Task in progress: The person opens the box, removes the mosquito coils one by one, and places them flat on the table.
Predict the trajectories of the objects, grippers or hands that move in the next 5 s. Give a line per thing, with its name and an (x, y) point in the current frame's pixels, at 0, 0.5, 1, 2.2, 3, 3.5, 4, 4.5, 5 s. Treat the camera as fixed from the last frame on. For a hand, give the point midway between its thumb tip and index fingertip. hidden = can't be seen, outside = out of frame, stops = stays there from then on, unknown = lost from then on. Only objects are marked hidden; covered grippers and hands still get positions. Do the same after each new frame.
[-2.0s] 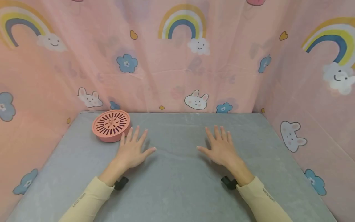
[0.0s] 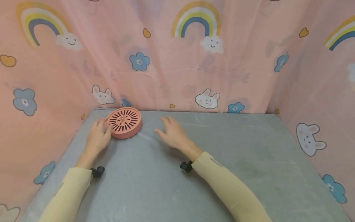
round pink box base: (125, 126) (125, 126) (125, 126) (129, 126) (144, 123) (160, 124) (174, 128) (185, 134) (190, 140)
pink slotted lid: (124, 120) (124, 120) (124, 120) (128, 119) (144, 116) (159, 117) (174, 121) (185, 127) (190, 134)
left hand: (115, 121) (114, 120) (117, 121) (121, 121) (136, 117) (152, 118) (167, 123) (178, 129) (184, 136)
right hand: (164, 123) (157, 121) (148, 117) (145, 121) (163, 118) (178, 120) (193, 124) (204, 130) (209, 136)

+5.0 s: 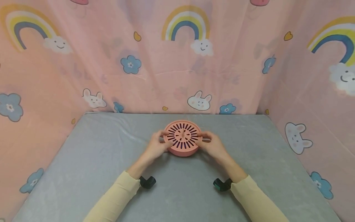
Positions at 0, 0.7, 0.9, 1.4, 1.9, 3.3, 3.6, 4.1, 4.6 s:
pink slotted lid: (183, 136) (183, 137) (183, 137) (183, 137) (183, 137) (193, 135) (201, 131) (209, 123) (210, 123)
right hand: (201, 137) (203, 137) (204, 134) (196, 129) (188, 131) (198, 128) (206, 124) (214, 117) (216, 116)

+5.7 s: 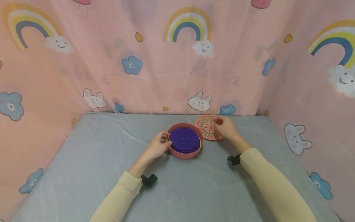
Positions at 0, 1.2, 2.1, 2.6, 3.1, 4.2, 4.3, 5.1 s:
purple mosquito coil: (184, 139) (184, 139) (184, 140) (184, 141) (184, 141) (196, 134) (200, 134) (229, 136)
right hand: (218, 122) (195, 127) (189, 129) (189, 130) (193, 131) (208, 125) (212, 126) (242, 129)

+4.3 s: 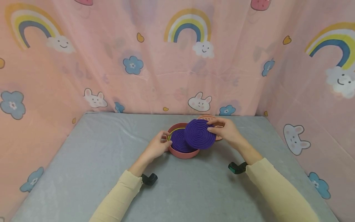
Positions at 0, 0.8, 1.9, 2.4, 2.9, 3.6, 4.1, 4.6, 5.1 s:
purple mosquito coil: (200, 134) (229, 135) (242, 140) stops
right hand: (212, 126) (242, 129) (254, 135) (259, 134) (248, 130) (221, 129) (207, 128) (196, 128) (189, 129)

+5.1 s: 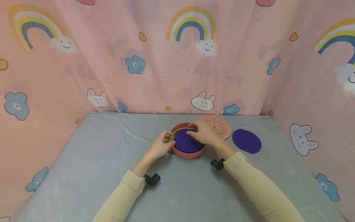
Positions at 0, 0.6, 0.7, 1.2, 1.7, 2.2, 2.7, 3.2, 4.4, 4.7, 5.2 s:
purple mosquito coil: (188, 141) (187, 142) (188, 142) (187, 141) (187, 140) (189, 138) (196, 136) (208, 136) (250, 141) (263, 144) (276, 152)
right hand: (193, 129) (191, 131) (191, 131) (192, 130) (194, 131) (200, 131) (208, 129) (221, 129) (263, 136) (277, 141) (290, 149)

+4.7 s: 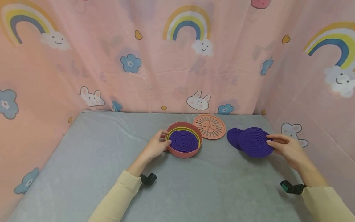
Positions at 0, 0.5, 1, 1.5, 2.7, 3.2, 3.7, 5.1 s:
purple mosquito coil: (257, 142) (269, 150) (270, 154) stops
right hand: (269, 139) (282, 147) unknown

